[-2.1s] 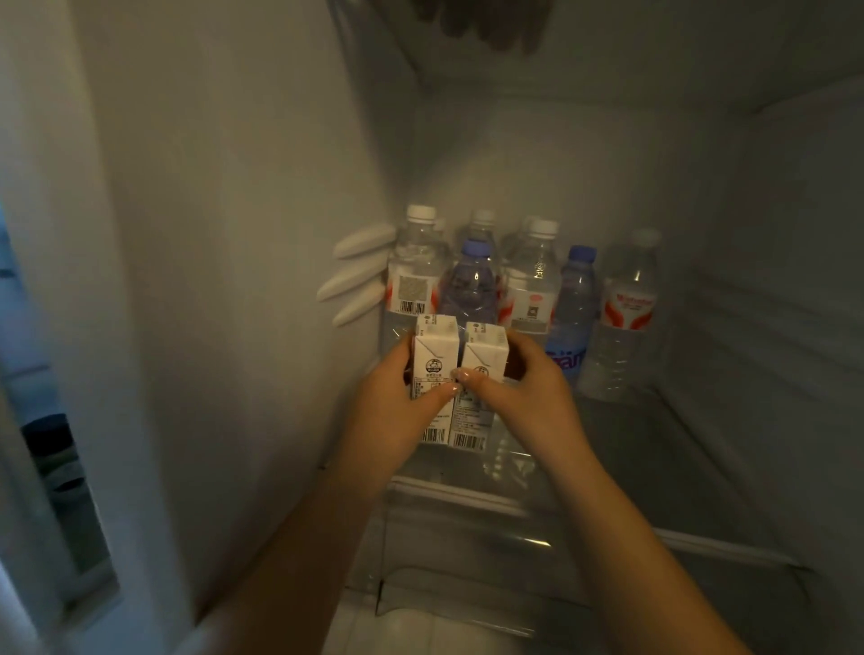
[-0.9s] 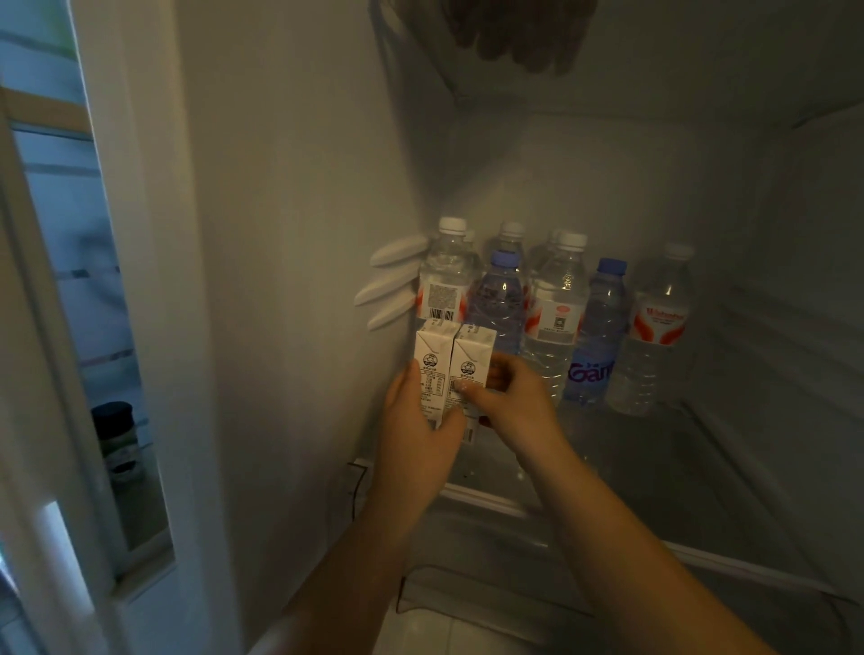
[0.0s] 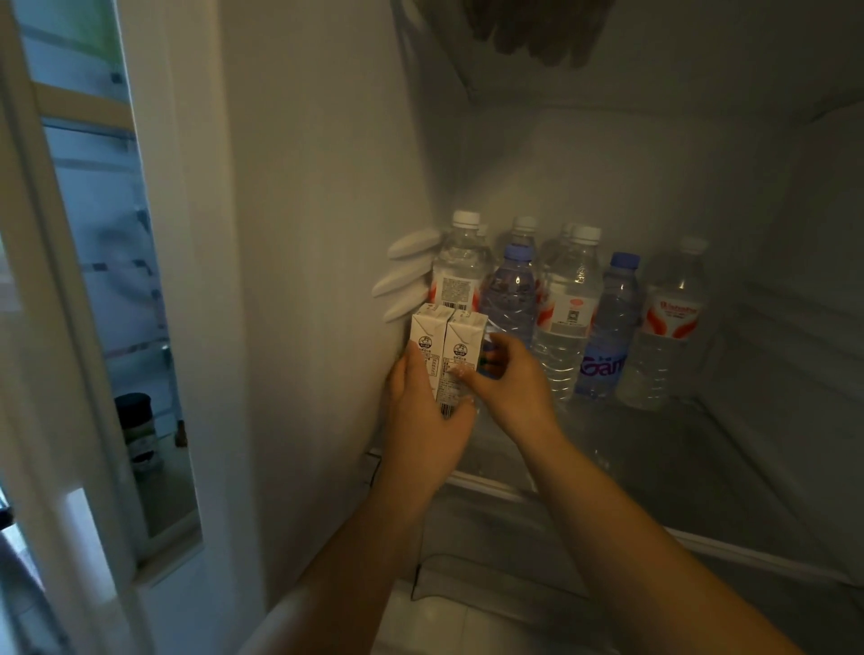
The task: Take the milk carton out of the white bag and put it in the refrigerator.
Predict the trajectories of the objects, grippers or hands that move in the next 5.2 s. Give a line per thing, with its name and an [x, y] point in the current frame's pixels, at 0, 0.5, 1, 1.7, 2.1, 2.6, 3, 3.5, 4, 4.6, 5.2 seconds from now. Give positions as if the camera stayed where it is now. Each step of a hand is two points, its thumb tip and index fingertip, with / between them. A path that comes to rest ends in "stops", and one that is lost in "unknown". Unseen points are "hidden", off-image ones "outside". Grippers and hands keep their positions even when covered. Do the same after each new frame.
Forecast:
left hand: [468, 393]/[428, 333] [516, 516]/[522, 434] unknown
right hand: [454, 370]/[477, 335] [602, 549]/[635, 457] unknown

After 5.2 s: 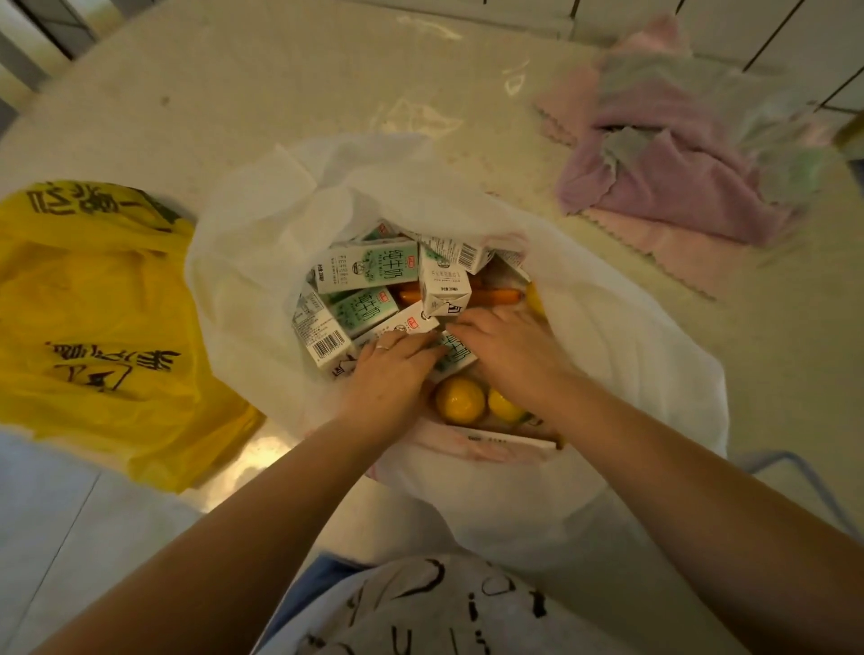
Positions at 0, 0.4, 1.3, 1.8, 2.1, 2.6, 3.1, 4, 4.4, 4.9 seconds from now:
small white and green milk carton: [451, 352] [456, 356] [278, 341] [214, 354] [209, 360] [210, 375] [209, 391] outside outside outside
small white and green milk carton: [320, 327] [320, 327] [324, 331] [327, 333] [323, 328] [329, 338] [352, 343] outside outside outside
left hand: [434, 370]/[446, 333] [435, 379]/[445, 326] [291, 391]/[241, 314] [223, 394]/[166, 331] [214, 397]/[159, 334] [209, 413]/[161, 352] [210, 431]/[154, 370] outside outside outside
right hand: [478, 347]/[445, 317] [478, 357]/[453, 320] [363, 287]/[357, 245] [309, 326]/[334, 319] [294, 329]/[320, 327] [290, 338]/[328, 319] [334, 361]/[358, 353] outside outside outside

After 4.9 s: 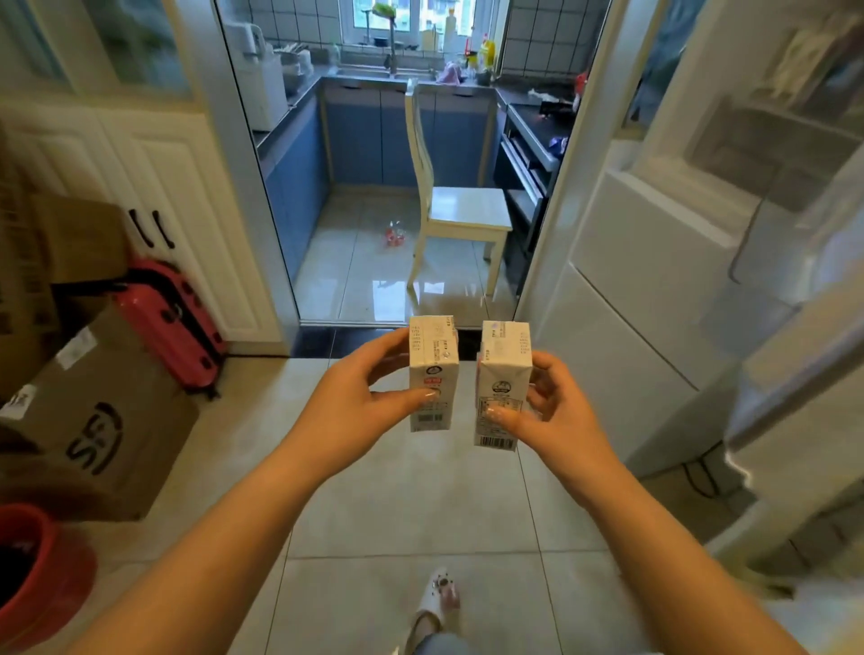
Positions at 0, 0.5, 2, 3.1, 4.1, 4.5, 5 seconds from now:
small white and green milk carton: [433, 373] [488, 180] [827, 43] [834, 75] stops
small white and green milk carton: [502, 384] [533, 200] [858, 46] [859, 81] [853, 79] [847, 74] [847, 74]
left hand: [430, 390]/[425, 321] [484, 192]/[486, 151] [825, 42]/[847, 9] [801, 105]/[847, 36] [792, 109]/[839, 40] [787, 92]/[819, 54] [680, 173]/[718, 145]
right hand: [486, 409]/[510, 354] [521, 212]/[538, 183] [840, 52]/outside [836, 92]/outside [830, 89]/outside [832, 98]/outside [693, 168]/[748, 137]

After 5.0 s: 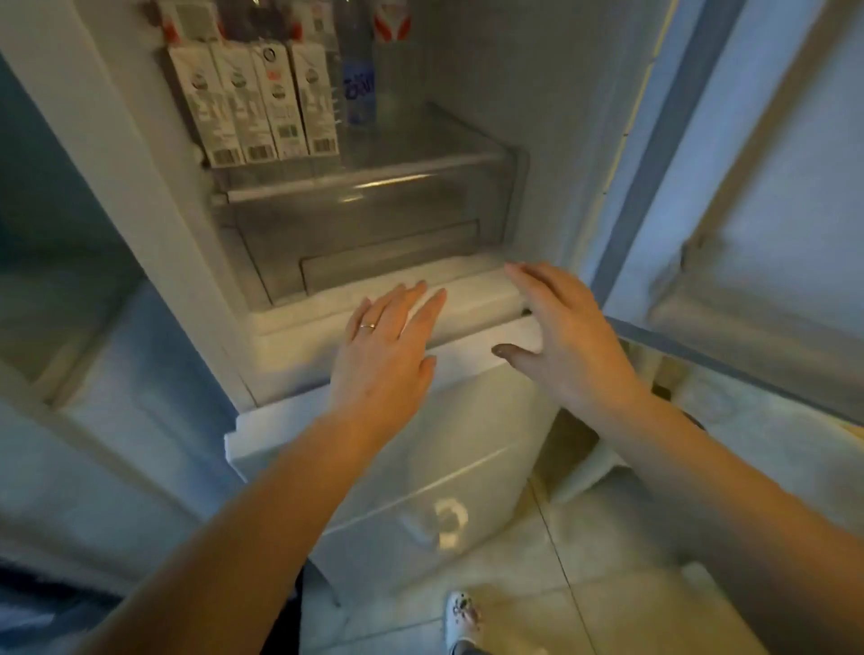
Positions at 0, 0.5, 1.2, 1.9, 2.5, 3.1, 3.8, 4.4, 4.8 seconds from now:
left hand: [429, 359]/[435, 291] [711, 619]/[756, 554] outside outside outside outside outside outside outside
right hand: [492, 349]/[505, 261] outside outside outside outside outside outside outside outside

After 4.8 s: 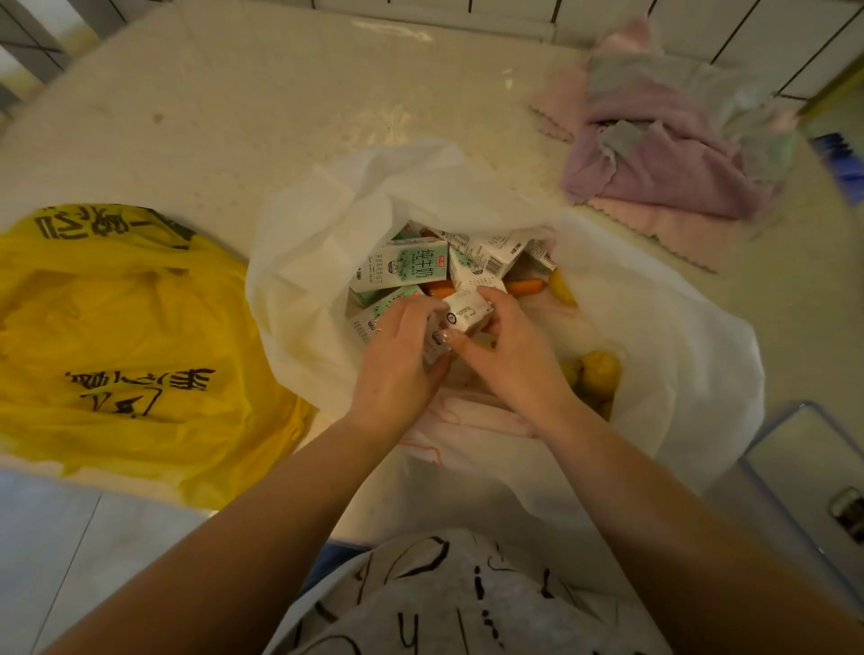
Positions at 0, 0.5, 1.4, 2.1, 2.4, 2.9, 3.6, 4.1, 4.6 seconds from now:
small white and green milk carton: [459, 319] [464, 320] [478, 322] [475, 336] [471, 337] [289, 287] hidden hidden hidden
small white and green milk carton: [382, 313] [402, 305] [423, 320] [432, 336] [430, 336] [174, 337] hidden hidden hidden
left hand: [451, 353]/[442, 306] [406, 345]/[407, 297] [422, 340]/[422, 286] [431, 359]/[426, 307] [433, 355]/[426, 299] [200, 353]/[119, 267] unknown
right hand: [447, 332]/[474, 285] [457, 333]/[477, 276] [467, 339]/[491, 282] [468, 355]/[481, 288] [461, 355]/[474, 296] [303, 313]/[283, 188] unknown

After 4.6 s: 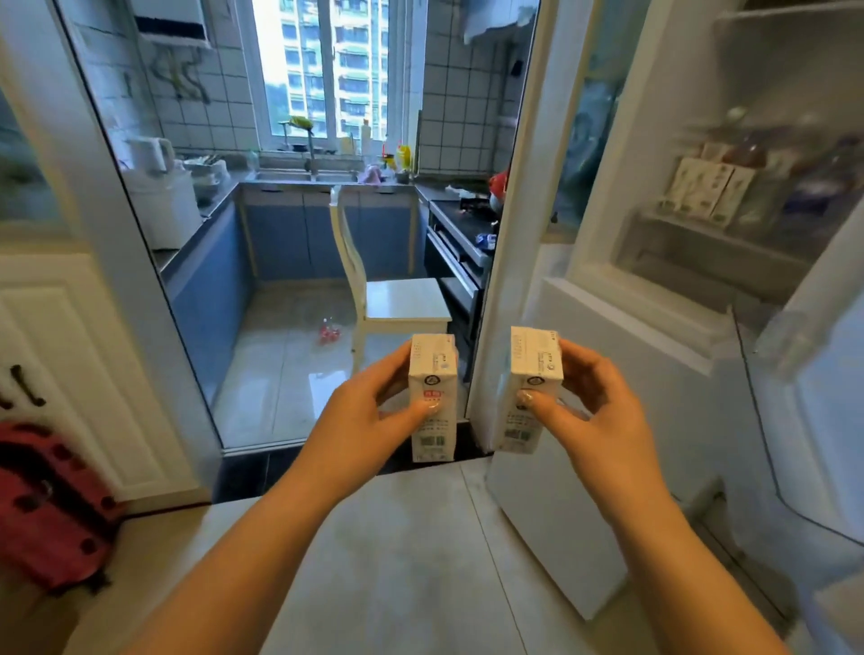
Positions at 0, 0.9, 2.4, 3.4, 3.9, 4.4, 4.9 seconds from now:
small white and green milk carton: [529, 389] [648, 223] [793, 222] [790, 218] stops
small white and green milk carton: [433, 397] [600, 219] [767, 216] [766, 213] stops
left hand: [434, 400]/[429, 334] [593, 208]/[601, 177] [760, 203]/[778, 173] [738, 223]/[765, 171] [733, 218]/[760, 172] [686, 239]/[704, 214] [593, 317]/[620, 299]
right hand: [523, 398]/[550, 343] [632, 209]/[655, 178] [774, 201]/[806, 182] [763, 212]/[798, 185] [760, 212]/[794, 183] [724, 230]/[752, 206] [612, 322]/[647, 303]

